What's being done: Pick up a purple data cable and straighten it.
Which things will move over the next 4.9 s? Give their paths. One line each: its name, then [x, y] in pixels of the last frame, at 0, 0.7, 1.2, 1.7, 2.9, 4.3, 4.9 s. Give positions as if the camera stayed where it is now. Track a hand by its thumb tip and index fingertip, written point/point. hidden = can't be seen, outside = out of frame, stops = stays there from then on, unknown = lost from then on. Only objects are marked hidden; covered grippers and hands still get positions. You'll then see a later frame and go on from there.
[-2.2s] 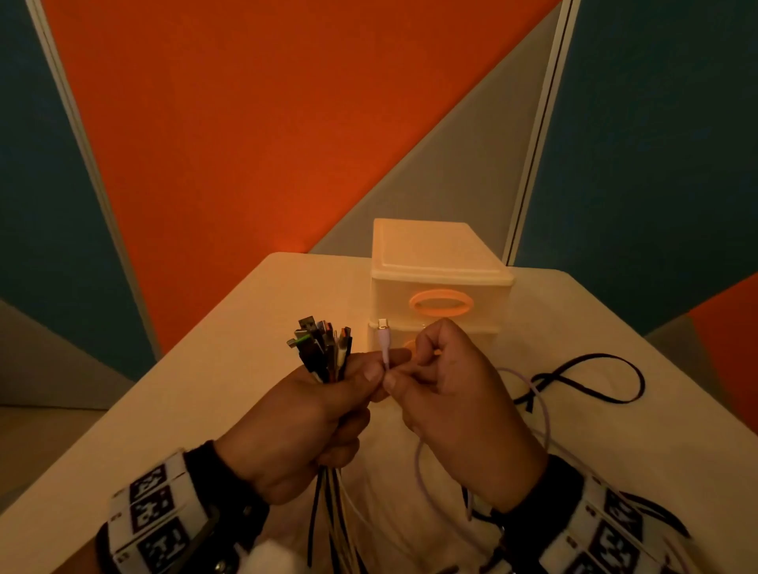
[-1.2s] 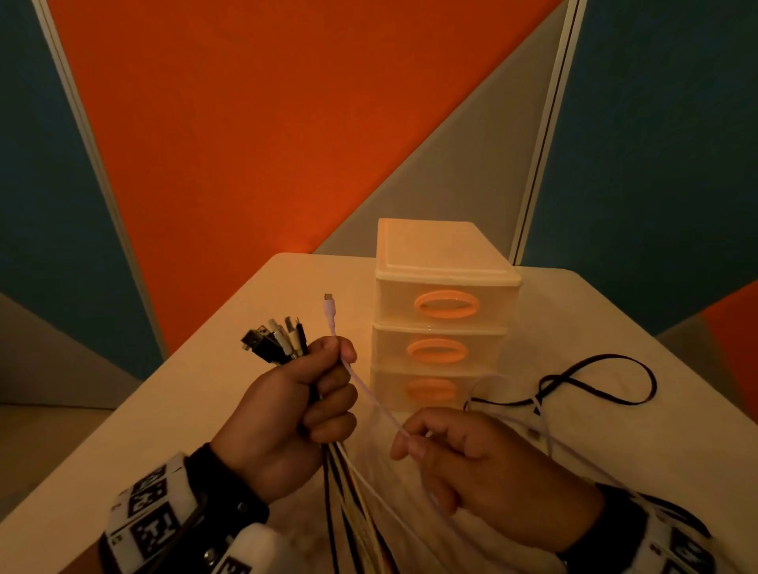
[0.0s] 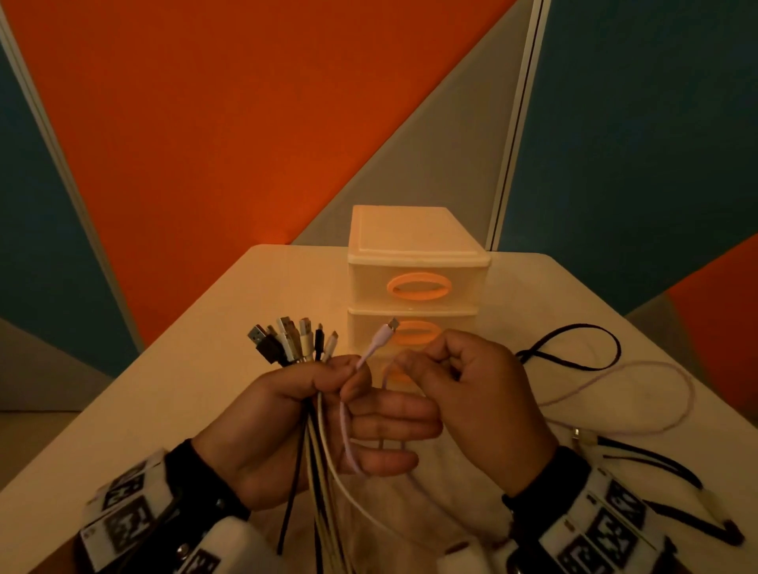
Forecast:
purple data cable: [353, 456] [411, 468] [383, 407] [366, 433] [366, 381] [353, 409] [357, 414]
bundle of assorted cables: [315, 444] [316, 431] [308, 432] [301, 432] [311, 437] [310, 439] [310, 446]
left hand: [361, 369]/[361, 391] [315, 330]/[306, 350] [291, 320]/[287, 350] [292, 316]/[289, 342] [342, 347]/[338, 372] [302, 314]/[298, 344] [313, 322]/[313, 348]
right hand: [403, 355]/[415, 376] [385, 420]/[393, 437] [413, 412]/[432, 449] [395, 450]/[403, 480] [415, 336]/[410, 347] [411, 401]/[451, 439] [426, 386]/[464, 418]

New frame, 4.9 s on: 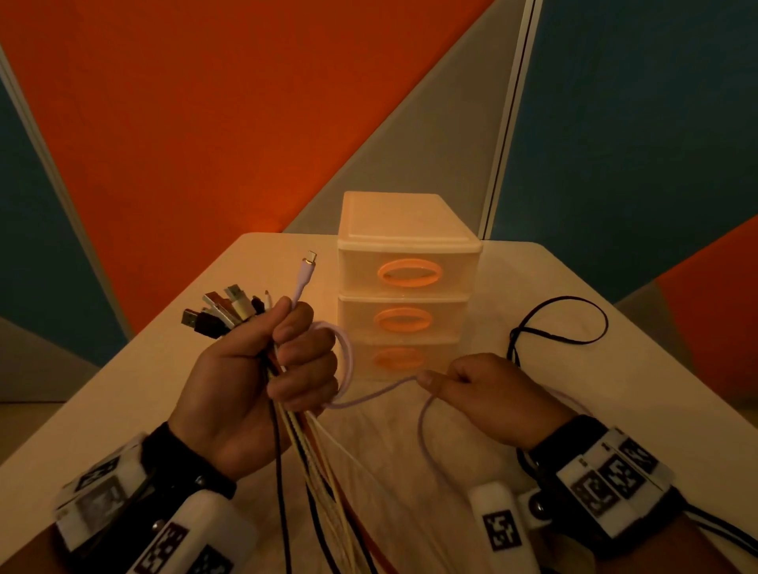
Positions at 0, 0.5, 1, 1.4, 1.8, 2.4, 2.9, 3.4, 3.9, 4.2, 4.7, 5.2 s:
purple data cable: [349, 400] [360, 377] [349, 374] [336, 369] [339, 362] [350, 383] [345, 358] [344, 357] [355, 414] [387, 441] [350, 363] [344, 356]
bundle of assorted cables: [301, 432] [321, 424] [323, 434] [318, 439] [312, 442] [330, 450] [321, 434] [313, 436] [326, 466] [327, 474] [320, 439] [315, 437]
left hand: [304, 308]/[304, 334] [337, 320]/[334, 356] [305, 311]/[301, 341] [289, 303]/[286, 334] [283, 298]/[277, 331] [335, 326]/[334, 365] [289, 302]/[292, 336] [286, 301]/[284, 335] [358, 351]/[339, 390] [371, 376]/[352, 406] [299, 311]/[296, 344] [288, 304]/[281, 340]
right hand: [419, 372]/[456, 403] [388, 361]/[380, 361] [391, 409]/[391, 433] [412, 395]/[410, 420] [415, 382]/[430, 417] [389, 342]/[382, 346] [397, 391]/[401, 422] [403, 391]/[399, 410] [421, 319]/[412, 333] [402, 322]/[398, 332] [373, 391]/[396, 416] [398, 396]/[391, 416]

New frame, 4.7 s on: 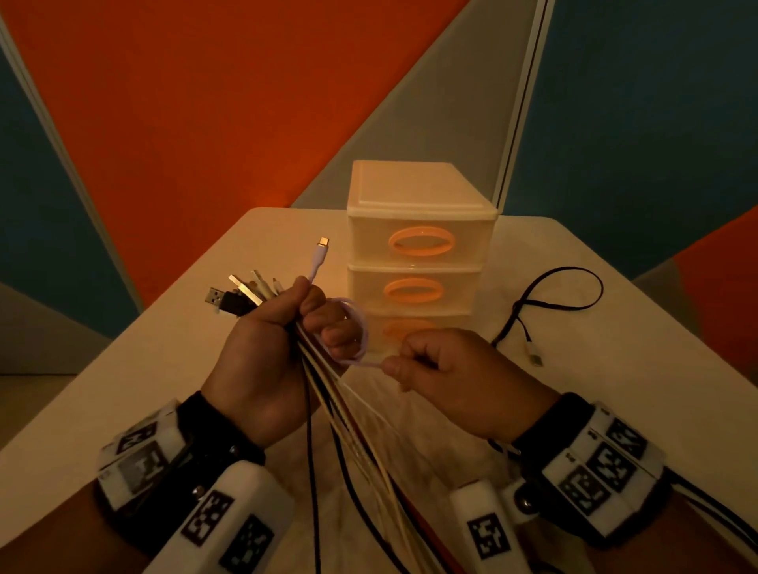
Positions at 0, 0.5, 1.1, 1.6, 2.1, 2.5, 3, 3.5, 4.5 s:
purple data cable: [361, 331] [355, 325] [361, 332] [385, 398] [367, 330] [373, 350] [346, 328] hidden hidden
bundle of assorted cables: [332, 405] [327, 403] [322, 400] [335, 425] [334, 404] [335, 406] [331, 408] hidden hidden
left hand: [309, 279]/[307, 311] [298, 271]/[292, 307] [309, 270]/[298, 305] [380, 329]/[356, 365] [315, 277]/[311, 308] [337, 293]/[323, 325] [318, 274]/[315, 317] unknown
right hand: [384, 360]/[407, 385] [409, 366]/[402, 385] [421, 338]/[423, 367] [417, 292]/[408, 305] [386, 359]/[389, 374] [379, 374]/[390, 374] [410, 327]/[418, 331] unknown

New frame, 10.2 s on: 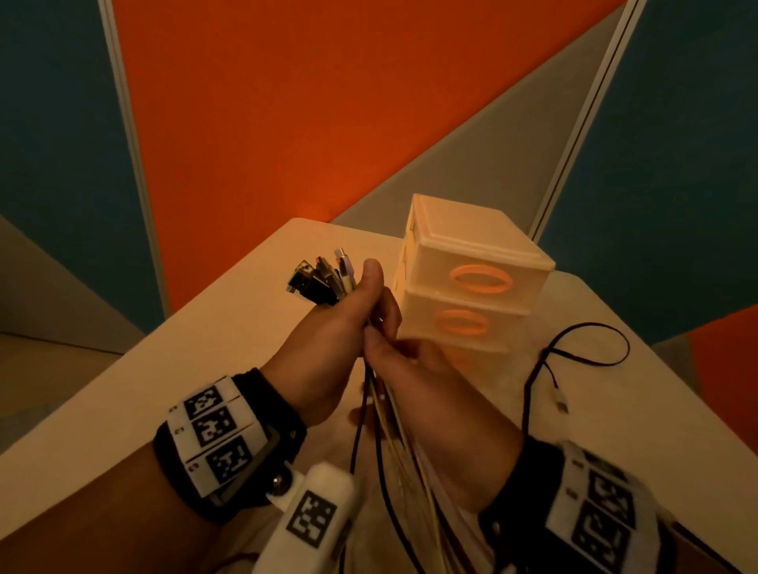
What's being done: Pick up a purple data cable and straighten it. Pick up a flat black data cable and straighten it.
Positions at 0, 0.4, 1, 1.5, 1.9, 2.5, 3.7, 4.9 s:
purple data cable: [400, 426] [416, 416] hidden hidden hidden hidden hidden [403, 476]
bundle of assorted cables: [381, 408] [404, 403] hidden hidden hidden hidden hidden [380, 452]
left hand: [380, 260]/[390, 333] [386, 275]/[393, 346] unknown
right hand: [360, 323]/[369, 342] [374, 350]/[378, 394] unknown

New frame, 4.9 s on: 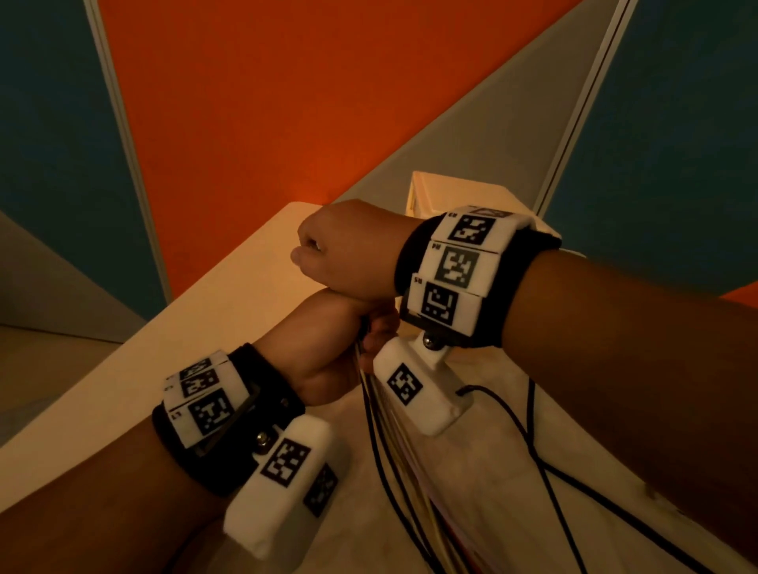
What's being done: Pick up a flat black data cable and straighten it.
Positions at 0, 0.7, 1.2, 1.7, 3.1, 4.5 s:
purple data cable: [409, 456] [368, 382] [416, 434] hidden hidden hidden
bundle of assorted cables: [385, 432] [363, 384] [404, 430] hidden hidden hidden
left hand: [386, 310]/[375, 315] [371, 259]/[338, 299] [375, 259]/[348, 301] unknown
right hand: [296, 242]/[327, 265] [345, 394]/[351, 423] [434, 504]/[452, 554] unknown

